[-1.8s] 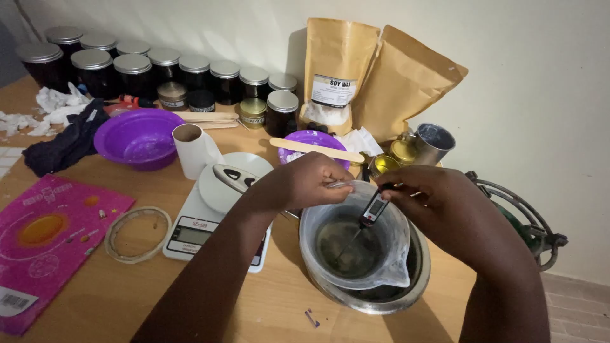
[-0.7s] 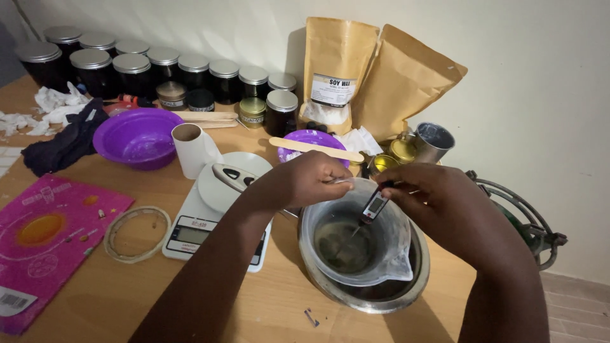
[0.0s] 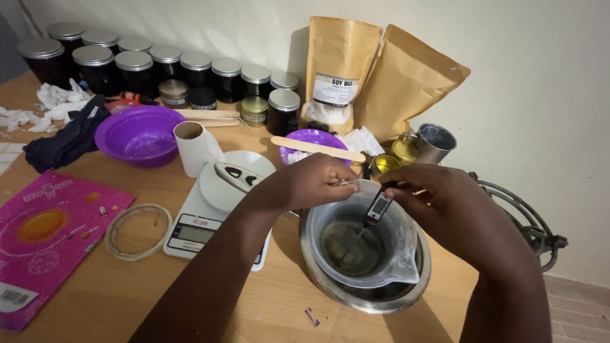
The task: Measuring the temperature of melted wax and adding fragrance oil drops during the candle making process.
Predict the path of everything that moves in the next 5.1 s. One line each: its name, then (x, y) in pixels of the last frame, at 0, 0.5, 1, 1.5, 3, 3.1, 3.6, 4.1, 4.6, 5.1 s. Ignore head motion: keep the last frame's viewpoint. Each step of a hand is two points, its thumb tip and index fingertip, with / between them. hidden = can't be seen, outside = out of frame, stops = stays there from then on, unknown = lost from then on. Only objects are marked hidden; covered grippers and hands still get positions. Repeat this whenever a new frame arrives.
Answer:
left hand: (356, 190)/(355, 196) (356, 190)/(344, 198) (355, 183)/(339, 192) (356, 190)/(327, 191) (358, 187)/(331, 188) (358, 185)/(330, 187) (351, 184)/(327, 191) stops

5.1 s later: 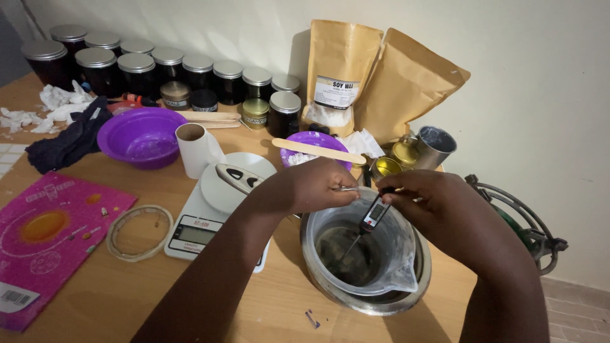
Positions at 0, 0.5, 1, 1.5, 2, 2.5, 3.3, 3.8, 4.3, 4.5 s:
clear plastic measuring jug: (360, 242) (366, 238) (358, 240) (358, 238) (361, 236) (363, 228) (366, 234) stops
digital probe thermometer: (375, 215) (381, 210) (375, 214) (376, 214) (378, 212) (384, 204) stops
left hand: (357, 197)/(330, 196) (361, 189)/(338, 197) (356, 194)/(327, 193) (355, 193)/(326, 191) (355, 192)/(327, 191) (355, 182)/(335, 191) (357, 190)/(332, 194) stops
right hand: (384, 199)/(374, 194) (394, 197)/(387, 190) (385, 198)/(379, 194) (384, 197)/(377, 190) (387, 197)/(379, 191) (394, 191)/(385, 183) (395, 195)/(386, 189) (394, 195)/(386, 188) stops

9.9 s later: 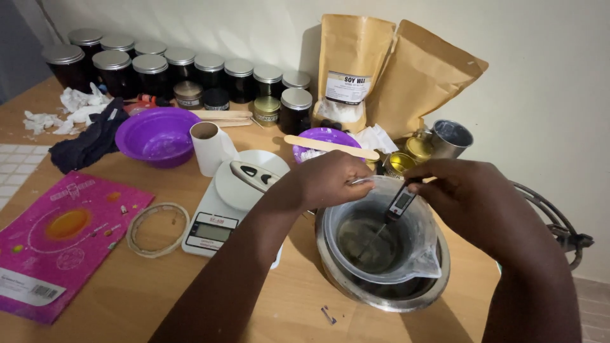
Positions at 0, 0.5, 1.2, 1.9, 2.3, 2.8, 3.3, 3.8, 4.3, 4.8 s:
left hand: (373, 186)/(356, 191) (368, 183)/(342, 187) (367, 186)/(340, 186) (368, 184)/(343, 188) (370, 180)/(346, 186) (370, 181)/(345, 184) (372, 181)/(356, 187) (372, 181)/(352, 186) (367, 181)/(336, 181) (375, 182)/(356, 191)

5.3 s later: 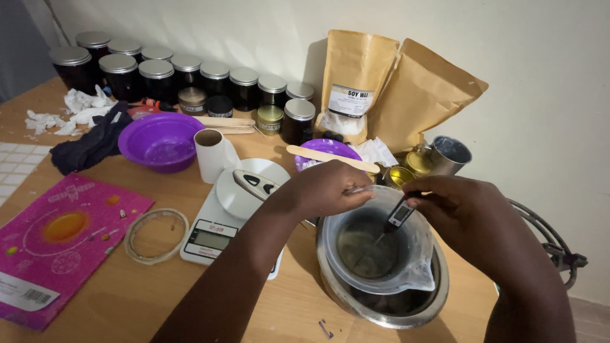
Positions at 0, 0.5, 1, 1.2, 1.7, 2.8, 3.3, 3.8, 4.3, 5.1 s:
left hand: (372, 194)/(362, 200) (373, 196)/(367, 199) (373, 196)/(366, 201) (373, 197)/(366, 200) (372, 195)/(362, 202) (376, 201)/(344, 200) (376, 195)/(350, 201) (374, 197)/(365, 200) (376, 197)/(356, 203) (373, 201)/(343, 200)

